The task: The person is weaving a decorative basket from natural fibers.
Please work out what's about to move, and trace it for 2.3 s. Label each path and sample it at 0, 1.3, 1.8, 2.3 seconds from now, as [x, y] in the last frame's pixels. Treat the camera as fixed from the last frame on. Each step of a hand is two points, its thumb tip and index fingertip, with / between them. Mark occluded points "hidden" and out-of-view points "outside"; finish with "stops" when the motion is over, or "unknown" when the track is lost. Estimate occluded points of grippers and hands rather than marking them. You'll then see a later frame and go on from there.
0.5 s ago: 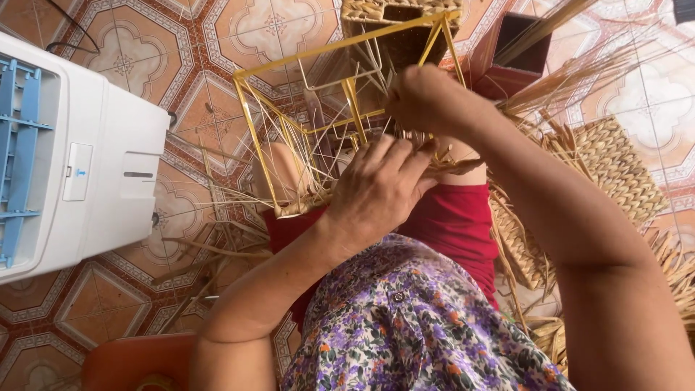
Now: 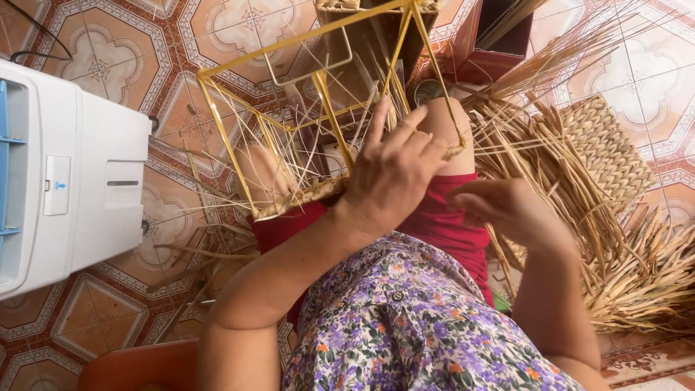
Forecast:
yellow wire basket frame with partial weaving: [331, 109] [358, 127] [363, 125] [360, 133]
left hand: [444, 162]/[438, 139] [260, 205]/[257, 194] [282, 213]/[258, 197] [289, 188]/[290, 187]
right hand: [463, 199]/[454, 193] [484, 150]/[467, 134] [488, 169]/[499, 164] [330, 231]/[313, 197]

